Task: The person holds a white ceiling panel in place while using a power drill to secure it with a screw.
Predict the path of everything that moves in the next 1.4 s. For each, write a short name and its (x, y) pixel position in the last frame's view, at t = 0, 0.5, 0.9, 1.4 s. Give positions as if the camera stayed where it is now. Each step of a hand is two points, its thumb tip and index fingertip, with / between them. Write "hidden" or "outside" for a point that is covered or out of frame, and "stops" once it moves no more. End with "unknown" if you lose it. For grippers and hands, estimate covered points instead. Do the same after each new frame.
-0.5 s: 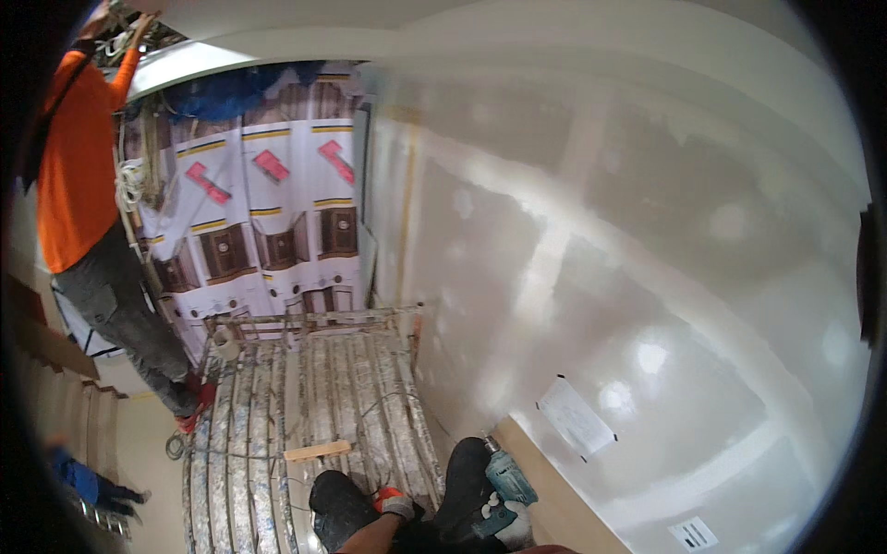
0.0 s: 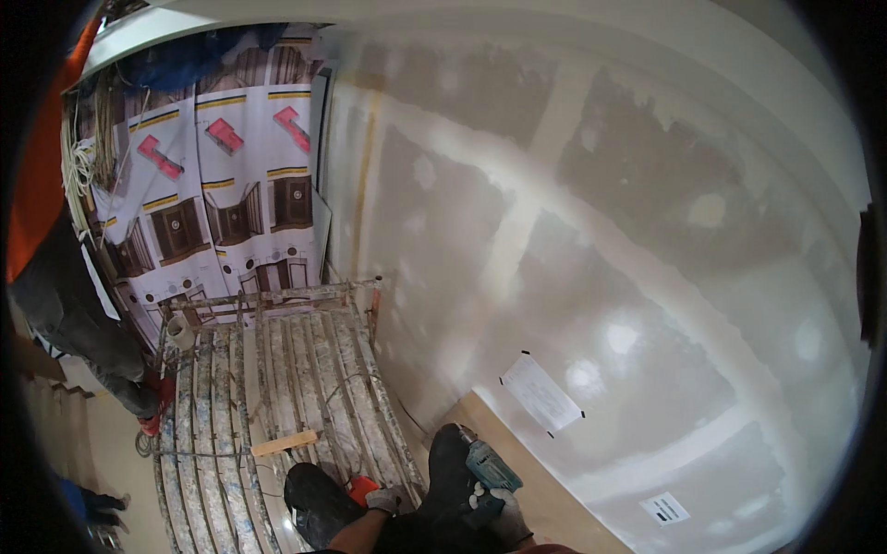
left hand: (400, 502)/(395, 500) (393, 506)/(389, 505) (386, 495)/(385, 495) (386, 484)/(384, 481)

